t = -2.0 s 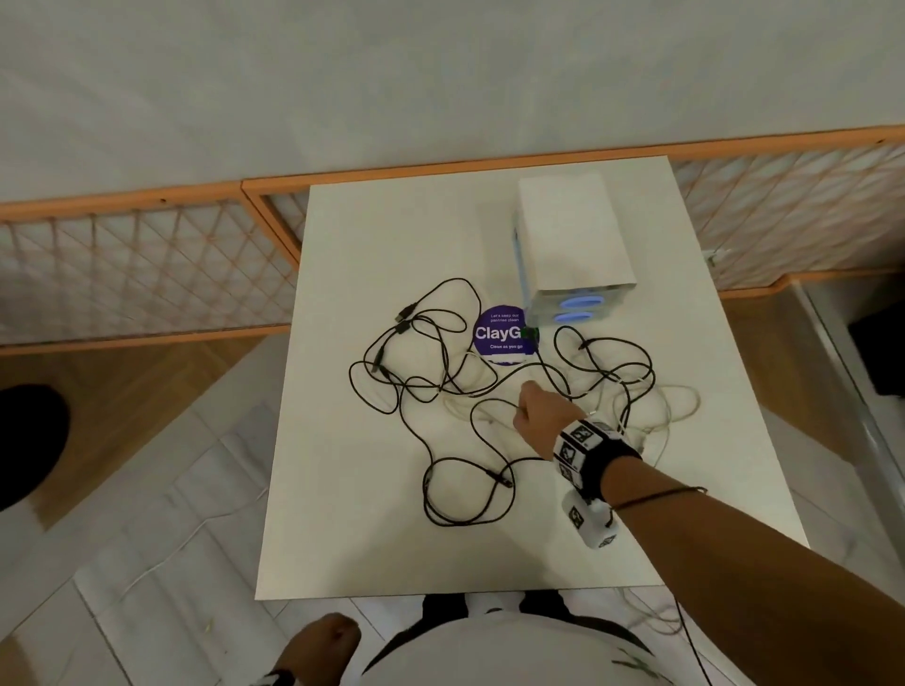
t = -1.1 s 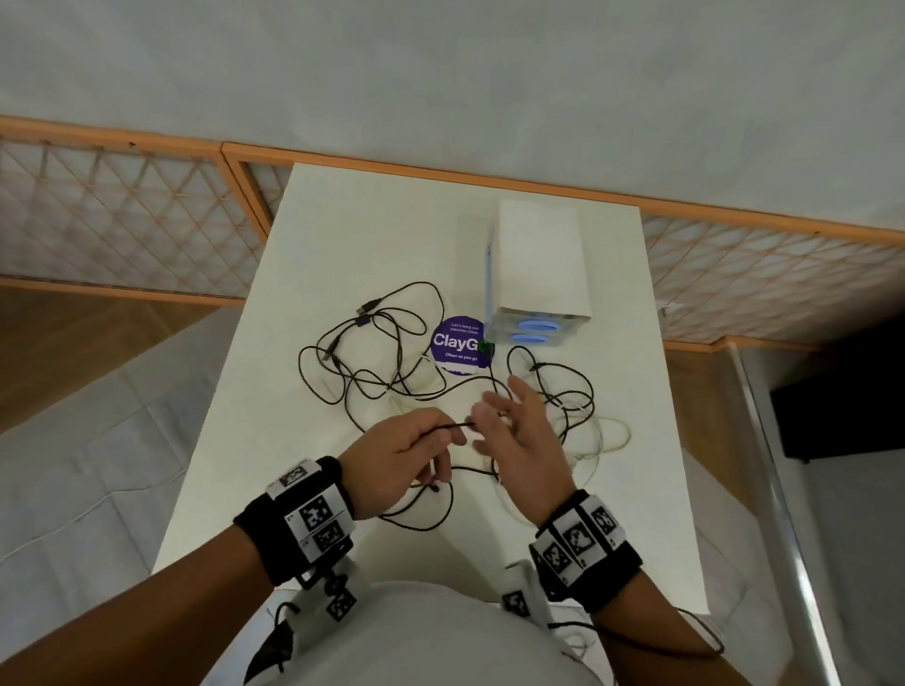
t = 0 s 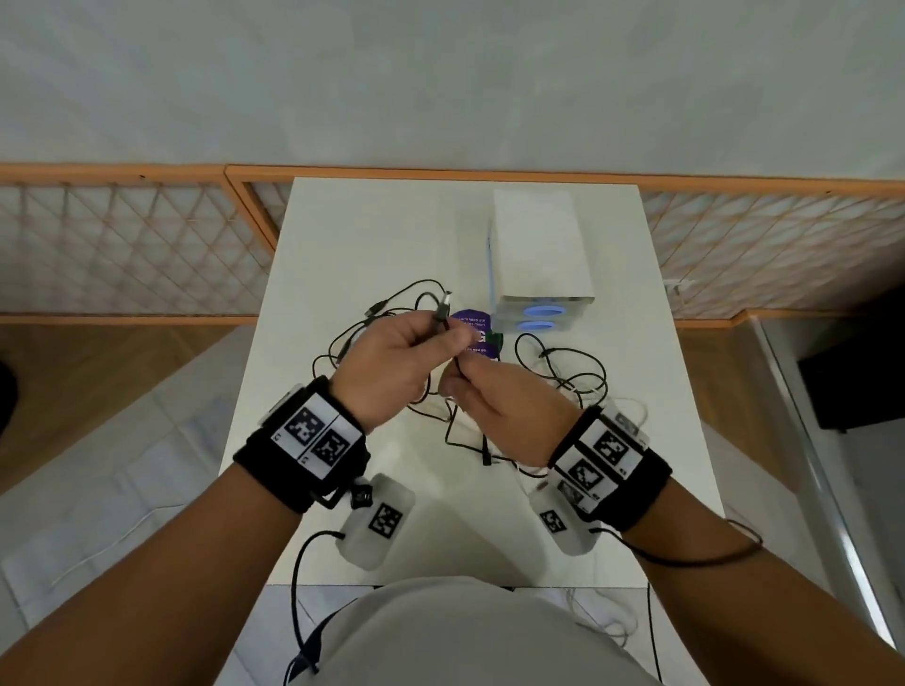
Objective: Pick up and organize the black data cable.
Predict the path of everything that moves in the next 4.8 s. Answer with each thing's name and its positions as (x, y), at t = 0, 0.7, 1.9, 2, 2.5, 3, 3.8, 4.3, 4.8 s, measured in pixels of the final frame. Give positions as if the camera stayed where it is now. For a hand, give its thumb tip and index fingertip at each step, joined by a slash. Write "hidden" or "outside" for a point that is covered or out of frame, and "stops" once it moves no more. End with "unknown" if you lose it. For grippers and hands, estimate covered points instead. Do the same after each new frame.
thick black data cable: (460, 375) (524, 375) (492, 420) (483, 423) (479, 421) (473, 379) (523, 398) (494, 346) (476, 329)
white data cable: (622, 413) (622, 413) (622, 413) (622, 413) (622, 413) (622, 413) (537, 445) (482, 454) (473, 383)
left hand: (455, 327)/(468, 333) (439, 312)/(452, 338) (473, 374)/(487, 411) (460, 383)/(475, 418) (439, 397)/(452, 422) (467, 337)/(479, 329) (530, 326)/(532, 360) (479, 385)/(485, 404) (472, 254)/(487, 257)
right hand: (451, 379)/(450, 389) (576, 279)/(573, 285) (486, 406)/(477, 397) (483, 416)/(470, 398) (496, 404)/(497, 402) (473, 397)/(479, 381) (533, 307)/(520, 334) (620, 193)/(594, 208) (481, 353)/(484, 374)

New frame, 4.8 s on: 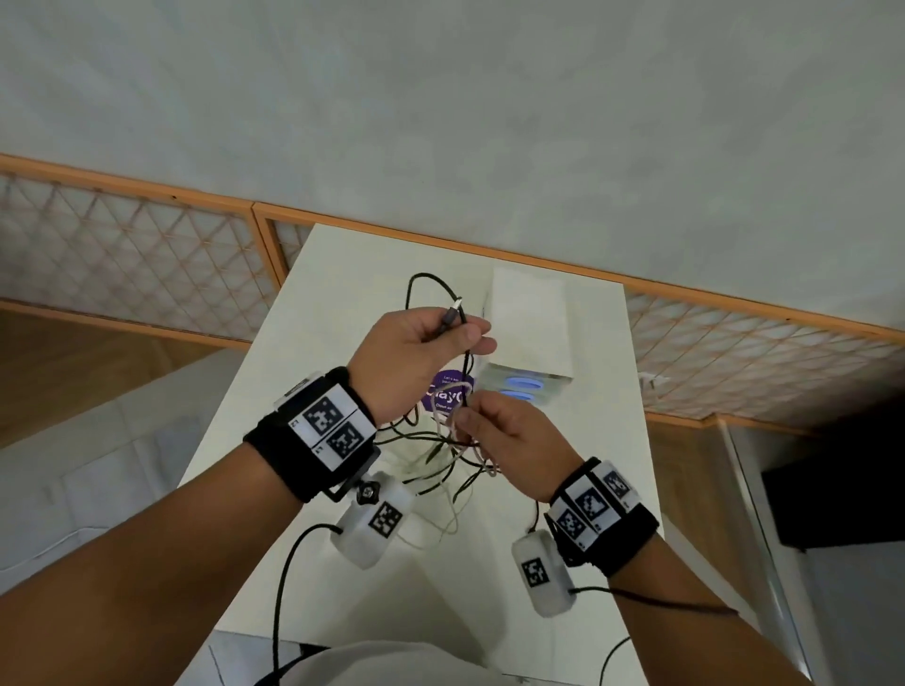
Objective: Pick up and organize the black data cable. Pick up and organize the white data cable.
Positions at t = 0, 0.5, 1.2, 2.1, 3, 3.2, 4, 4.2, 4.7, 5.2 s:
thick black data cable: (460, 389) (480, 409) (499, 386) (436, 432) (430, 447) (428, 463) (508, 477) (533, 484) (460, 421) (454, 406)
white data cable: (450, 438) (474, 431) (463, 449) (455, 451) (472, 421) (472, 421) (464, 461) stops
left hand: (468, 322)/(480, 326) (416, 311)/(441, 338) (473, 412)/(483, 436) (433, 363)/(449, 389) (446, 366)/(457, 385) (451, 368)/(457, 386) (498, 415)/(505, 423) (515, 379)/(513, 416) (453, 356)/(470, 361) (429, 308)/(451, 308)
right hand: (461, 411)/(461, 432) (531, 327)/(515, 340) (604, 282)/(602, 287) (486, 423)/(477, 444) (450, 457)/(434, 466) (434, 476)/(419, 482) (496, 422)/(506, 420) (492, 391)/(499, 347) (508, 378)/(496, 390) (544, 377)/(546, 404)

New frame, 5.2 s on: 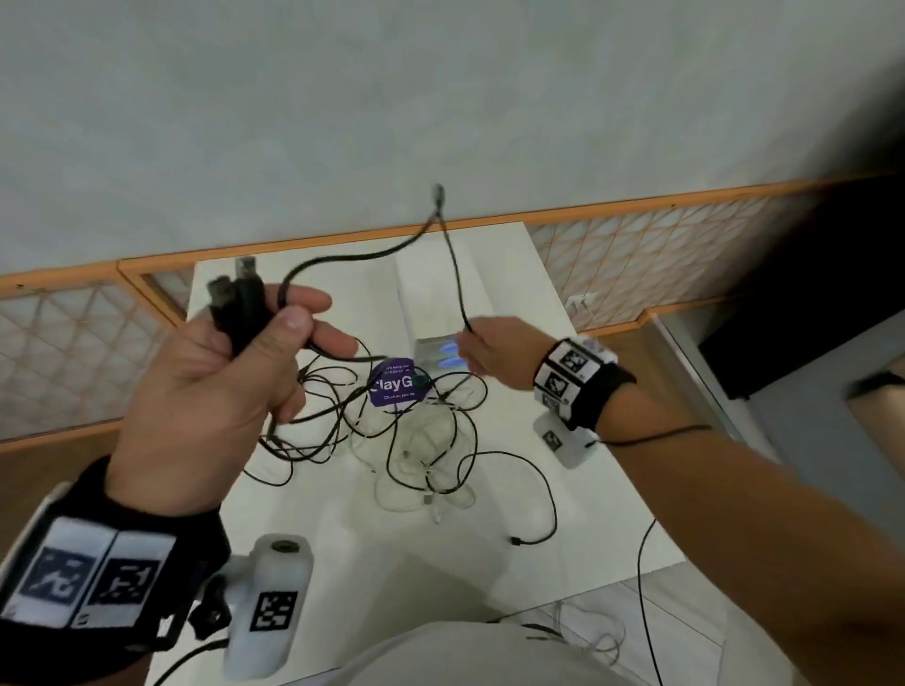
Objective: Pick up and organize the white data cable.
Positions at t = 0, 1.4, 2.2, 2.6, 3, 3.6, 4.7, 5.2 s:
thick black data cable: (375, 396) (443, 460) (437, 482) (407, 478) (428, 471) (427, 483) (435, 494) (421, 456)
white data cable: (421, 453) (421, 453) (421, 453) (421, 453) (421, 453) (421, 453) (326, 439) (317, 411)
left hand: (290, 313)/(316, 305) (399, 394)/(414, 398) (366, 399)/(378, 417) (353, 393)/(365, 439) (323, 374)/(355, 391) (326, 369)/(359, 390) (400, 420)/(400, 447) (428, 460)/(421, 468)
right hand: (461, 336)/(473, 360) (534, 464)/(530, 447) (637, 458)/(628, 440) (377, 519)/(366, 479) (496, 449)/(520, 472) (535, 462)/(548, 475) (423, 455)/(421, 448) (427, 422)/(406, 407)

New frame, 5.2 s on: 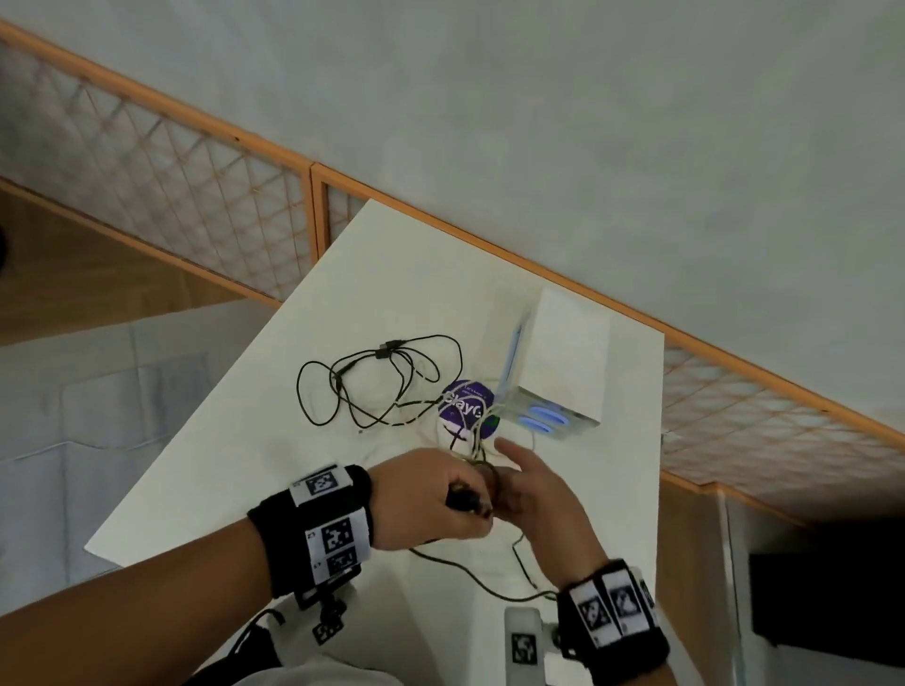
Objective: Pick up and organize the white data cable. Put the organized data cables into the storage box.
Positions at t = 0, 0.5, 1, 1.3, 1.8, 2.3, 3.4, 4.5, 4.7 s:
thick black data cable: (481, 509) (456, 526) (477, 531) (475, 500) (440, 534) (465, 477) (515, 507) (482, 514) (482, 506)
thin black data cable: (375, 376) (375, 376) (375, 376) (375, 376) (375, 376) (375, 376) (488, 367) (468, 481) (475, 465)
white data cable: (460, 431) (435, 445) (435, 445) (435, 445) (435, 445) (525, 454) (583, 345) (519, 426) (495, 414)
left hand: (491, 523)/(480, 524) (465, 529)/(462, 531) (454, 557)/(434, 562) (453, 517)/(462, 501) (445, 412)/(453, 435) (450, 383)/(458, 394) (486, 554)/(493, 552) (481, 380)/(483, 373) (454, 368)/(454, 368)
right hand: (501, 478)/(487, 449) (495, 430)/(477, 453) (508, 393)/(485, 410) (513, 404)/(507, 422) (475, 429)/(472, 438) (497, 532)/(489, 533) (584, 310)/(554, 327) (537, 371)/(536, 398) (565, 383)/(556, 407)

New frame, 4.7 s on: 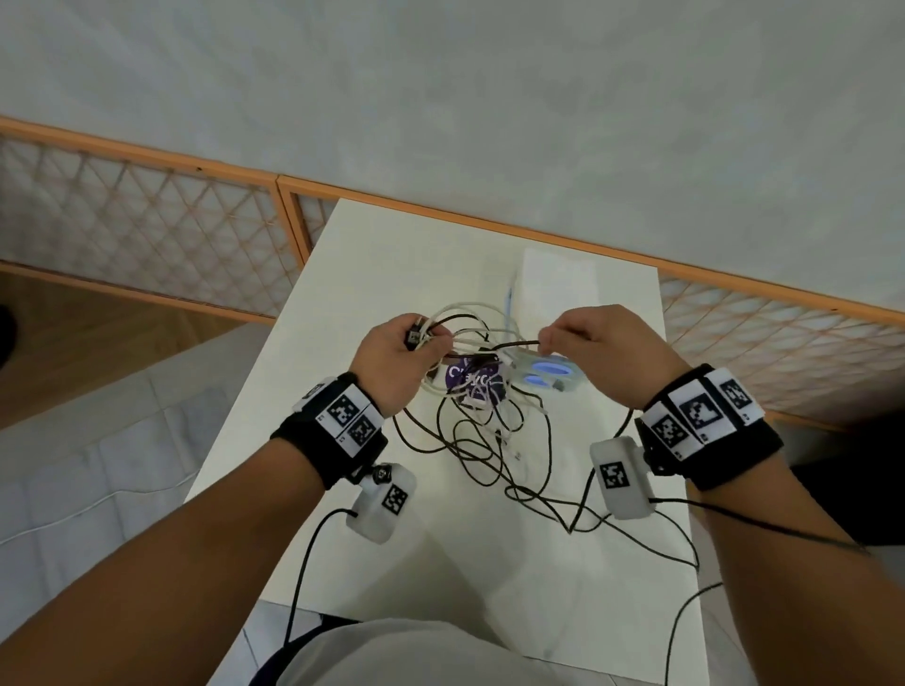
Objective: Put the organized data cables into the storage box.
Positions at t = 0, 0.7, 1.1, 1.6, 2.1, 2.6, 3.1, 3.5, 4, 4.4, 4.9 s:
thick black data cable: (495, 460) (498, 485) (486, 485) (462, 490) (463, 501) (484, 484) (550, 457) (502, 438) (532, 485) (527, 464) (570, 436)
thin black data cable: (470, 417) (464, 427) (445, 425) (397, 395) stops
white data cable: (467, 361) (455, 405) (433, 404) (416, 418) (412, 396) stops
left hand: (444, 339)/(444, 338) (419, 397)/(415, 398) (401, 393)/(376, 404) (391, 383)/(378, 407) (455, 371)/(473, 402) (495, 392)/(505, 401) (554, 554)/(565, 563) (465, 459)/(475, 458) (437, 433)/(435, 450) (484, 400)/(489, 400) (437, 411)/(437, 408)
right hand: (549, 328)/(545, 354) (565, 324)/(556, 342) (616, 349)/(586, 334) (579, 382)/(590, 411) (518, 402)/(506, 422) (558, 444)/(533, 492) (537, 334)/(527, 338) (569, 381)/(574, 404) (635, 368)/(637, 395) (569, 454)/(608, 486) (872, 419)/(875, 448)

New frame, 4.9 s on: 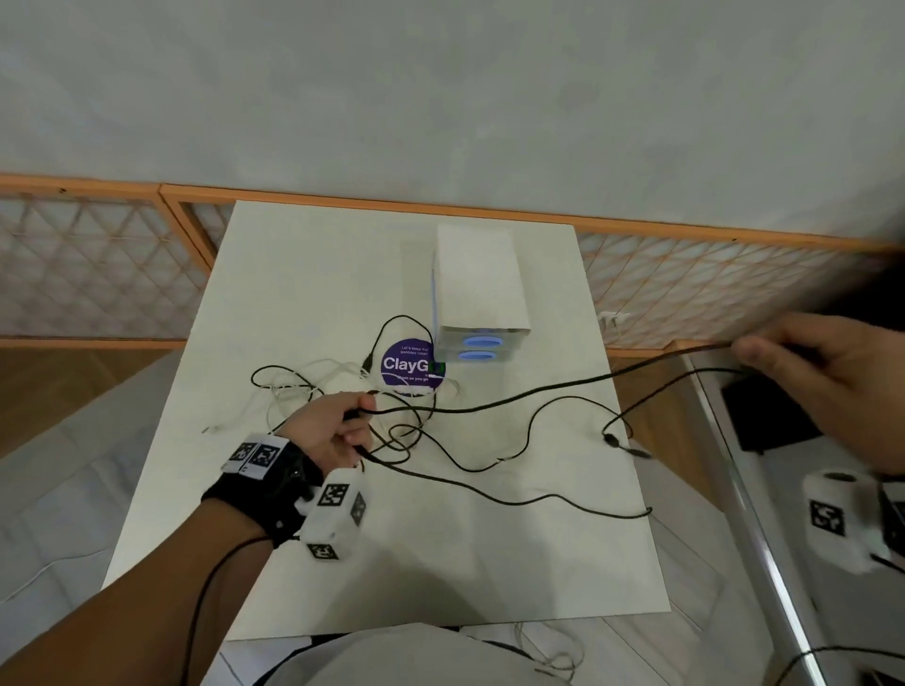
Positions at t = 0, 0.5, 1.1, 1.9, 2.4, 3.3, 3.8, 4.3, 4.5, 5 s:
thick black data cable: (495, 407) (474, 517) (448, 460) (413, 446) (475, 445) (428, 399) (406, 393) (417, 439) (479, 457) (521, 468)
left hand: (367, 407)/(366, 405) (425, 415)/(439, 414) (456, 474)/(468, 470) (387, 360)/(401, 362) (476, 391)/(472, 391) (354, 289)/(367, 263) unknown
right hand: (747, 338)/(755, 364) (580, 428)/(569, 446) (427, 372)/(419, 398) (452, 464)/(433, 466) (493, 379)/(465, 381) (472, 446)/(470, 458) (597, 485)/(599, 498) (623, 495)/(630, 501) (604, 461)/(594, 467) (528, 478)/(530, 476)

